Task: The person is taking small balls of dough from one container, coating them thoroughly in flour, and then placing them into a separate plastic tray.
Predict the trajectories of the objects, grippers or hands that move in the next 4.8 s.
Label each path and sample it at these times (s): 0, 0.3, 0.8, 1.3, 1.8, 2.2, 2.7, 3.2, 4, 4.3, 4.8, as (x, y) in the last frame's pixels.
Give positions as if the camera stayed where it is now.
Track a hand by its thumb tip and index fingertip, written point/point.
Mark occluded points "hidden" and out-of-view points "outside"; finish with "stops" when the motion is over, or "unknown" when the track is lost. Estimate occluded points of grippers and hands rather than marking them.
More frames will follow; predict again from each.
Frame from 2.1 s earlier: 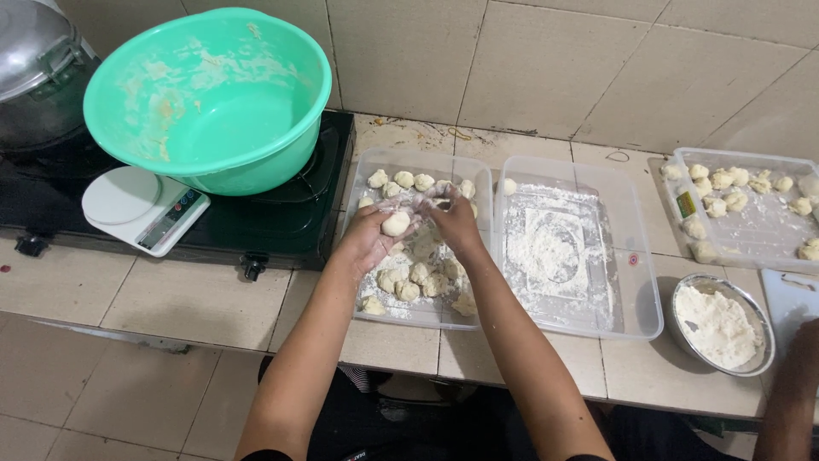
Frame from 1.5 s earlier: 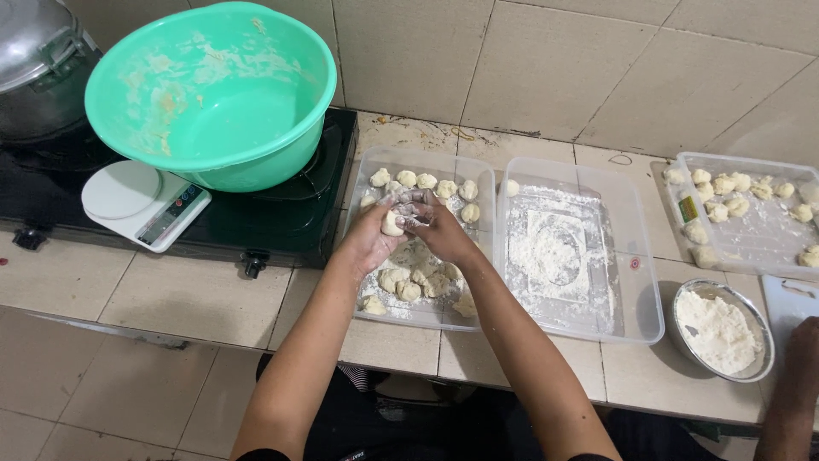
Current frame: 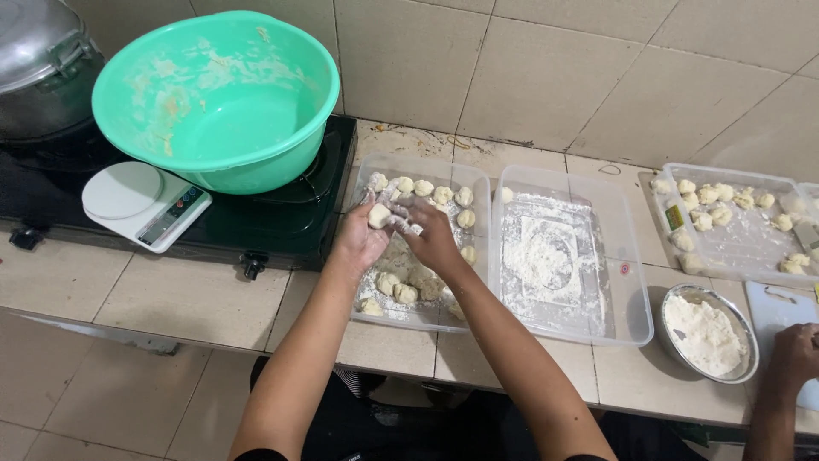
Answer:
small dough ball: (379, 216) (384, 219) (399, 212) (403, 219) (406, 211) (403, 217) (395, 222) (380, 221) stops
left hand: (372, 198)/(390, 197) (379, 198)/(397, 202) (392, 201)/(390, 208) (394, 215)/(389, 201) (395, 208)/(393, 197) (397, 207)/(394, 200) (392, 204)/(393, 199) (367, 191)/(390, 192) (380, 197)/(392, 201) (375, 197)/(392, 201) (367, 192)/(391, 198)
right hand: (390, 224)/(388, 210) (394, 225)/(390, 207) (406, 216)/(407, 209) (403, 206)/(412, 192) (411, 206)/(414, 200) (405, 209)/(405, 195) (405, 209)/(411, 199) (389, 233)/(383, 216) (396, 217)/(399, 197) (387, 226)/(381, 214) (386, 232)/(379, 221)

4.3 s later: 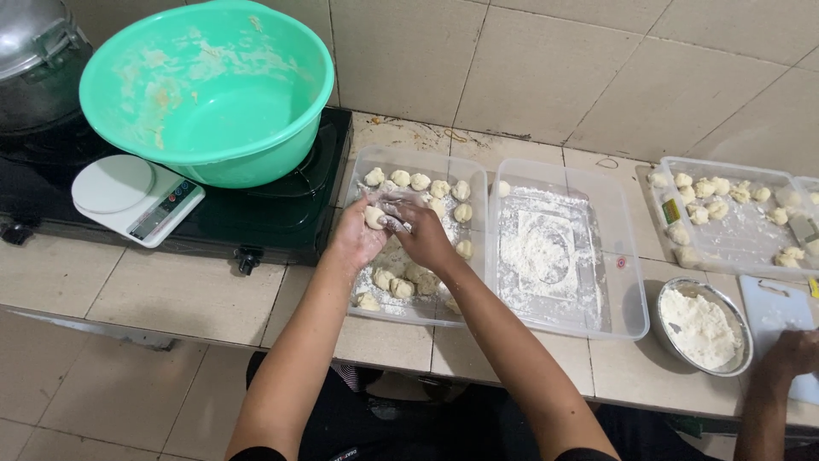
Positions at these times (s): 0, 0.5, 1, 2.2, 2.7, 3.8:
small dough ball: (375, 218) (377, 217) (378, 215) (528, 191) stops
small dough ball: (418, 247) (418, 247) (418, 247) (418, 247) (418, 247) (416, 190)
left hand: (371, 191)/(388, 195) (363, 185)/(387, 191) (377, 194)/(384, 195) (378, 200)/(380, 192) (379, 203)/(385, 197) (408, 176)/(408, 185)
right hand: (384, 221)/(377, 208) (382, 226)/(375, 215) (389, 222)/(396, 199) (533, 188)/(540, 187) (527, 194)/(535, 187) (414, 196)/(420, 178)

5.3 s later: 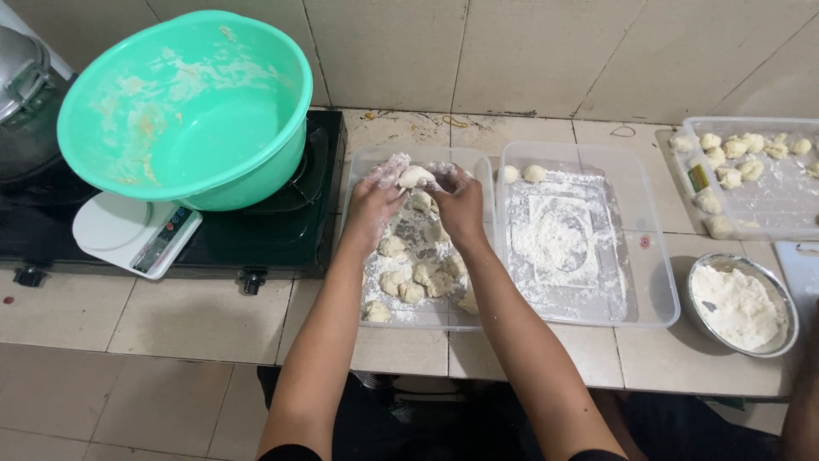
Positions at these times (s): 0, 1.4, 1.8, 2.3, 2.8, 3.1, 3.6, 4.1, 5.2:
small dough ball: (413, 178) (401, 193) (406, 187) (392, 196) (391, 208) (386, 200) (410, 189) (395, 205) (392, 205)
left hand: (395, 177)/(391, 169) (399, 195)/(389, 185) (404, 181)/(398, 173) (388, 175)/(394, 178) (401, 186)/(405, 163) (373, 165)/(385, 161) (385, 176)/(412, 200) (397, 190)/(396, 183) (391, 177)/(401, 177)
right hand: (417, 184)/(424, 169) (401, 210)/(406, 181) (416, 183)/(419, 173) (406, 199)/(407, 184) (400, 202)/(409, 195) (390, 207)/(388, 201) (415, 184)/(421, 179) (406, 199)/(423, 176) (401, 204)/(400, 192)

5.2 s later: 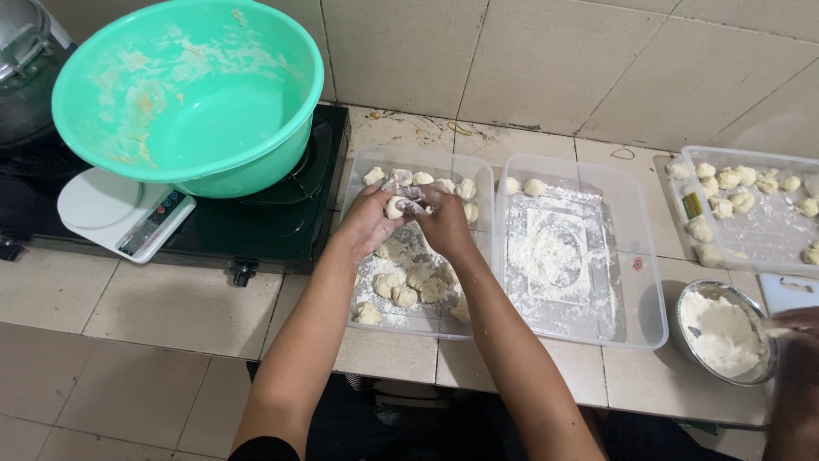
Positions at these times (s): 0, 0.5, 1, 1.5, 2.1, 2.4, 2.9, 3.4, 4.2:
small dough ball: (395, 207) (393, 214) (402, 224) (391, 204) (409, 190) (401, 191) (405, 198) (409, 206) (397, 206)
left hand: (396, 179)/(405, 180) (395, 182)/(405, 186) (414, 199)/(418, 189) (383, 180)/(368, 159) (401, 178)/(406, 189) (398, 186)/(399, 182) (400, 189)/(408, 185) (409, 196)/(412, 195) (396, 185)/(400, 186)
right hand: (404, 207)/(404, 195) (399, 211)/(394, 199) (412, 215)/(426, 192) (393, 211)/(393, 198) (410, 196)/(414, 188) (416, 197)/(419, 188) (412, 195)/(414, 186) (412, 195)/(417, 181) (412, 207)/(411, 200)

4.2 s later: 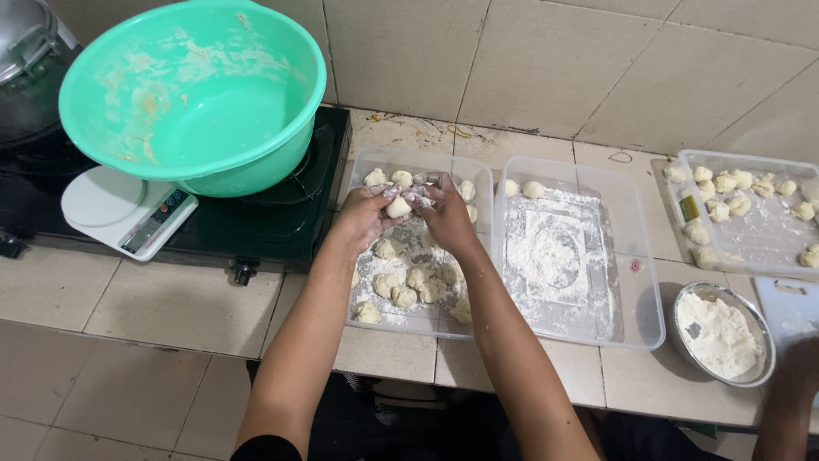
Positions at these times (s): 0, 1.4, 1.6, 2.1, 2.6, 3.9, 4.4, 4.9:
small dough ball: (398, 206) (398, 201) (407, 199) (412, 190) (408, 199) hidden (391, 240) (415, 238)
left hand: (397, 185)/(400, 186) (398, 189)/(395, 179) (401, 190)/(401, 184) (401, 188)/(399, 179) (404, 187)/(400, 179) (367, 196)/(401, 193) (369, 208)/(406, 203) (412, 222)/(419, 217)
right hand: (412, 207)/(412, 200) (399, 205)/(397, 185) (406, 199)/(407, 188) (426, 179)/(418, 181) (423, 189)/(427, 185) (355, 266)/(350, 202) (392, 242)/(394, 208) (428, 200)/(453, 162)

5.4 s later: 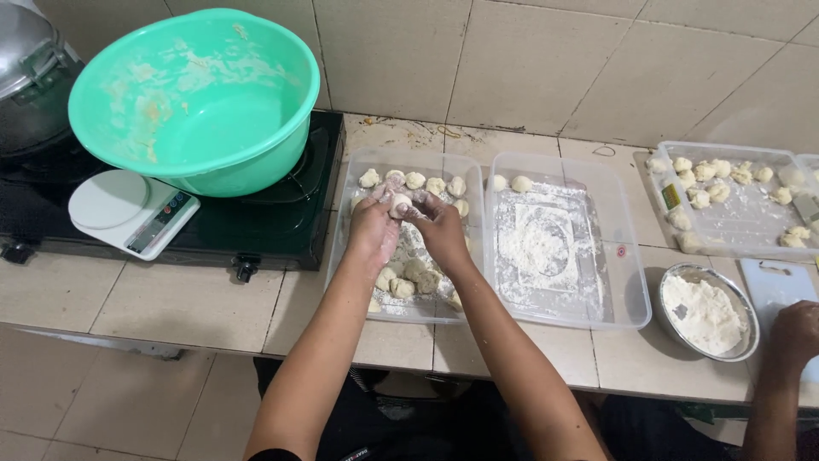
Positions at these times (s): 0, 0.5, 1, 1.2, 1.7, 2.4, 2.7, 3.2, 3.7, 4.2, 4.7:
small dough ball: (399, 205) (401, 225) (551, 170) (555, 186) (551, 185) stops
small dough ball: hidden hidden (434, 230) (434, 230) (434, 230) (434, 230) (421, 220) (396, 200) (391, 204) (414, 195) (403, 192)
left hand: (391, 191)/(399, 185) (388, 175)/(400, 177) (388, 196)/(390, 203) (386, 194)/(386, 205) (386, 198)/(384, 206) (385, 196)/(385, 202) (387, 201)/(387, 207) (392, 172)/(403, 195) (385, 182)/(398, 199) (409, 205)/(406, 187) (397, 188)/(397, 176)
right hand: (398, 208)/(403, 195) (408, 223)/(398, 217) (544, 158)/(550, 160) (549, 179)/(554, 177) (547, 186)/(557, 182) (473, 185)/(470, 173) (432, 236)/(428, 234) (395, 212)/(394, 187) (396, 223)/(396, 203) (422, 193)/(421, 187) (413, 199)/(414, 188)

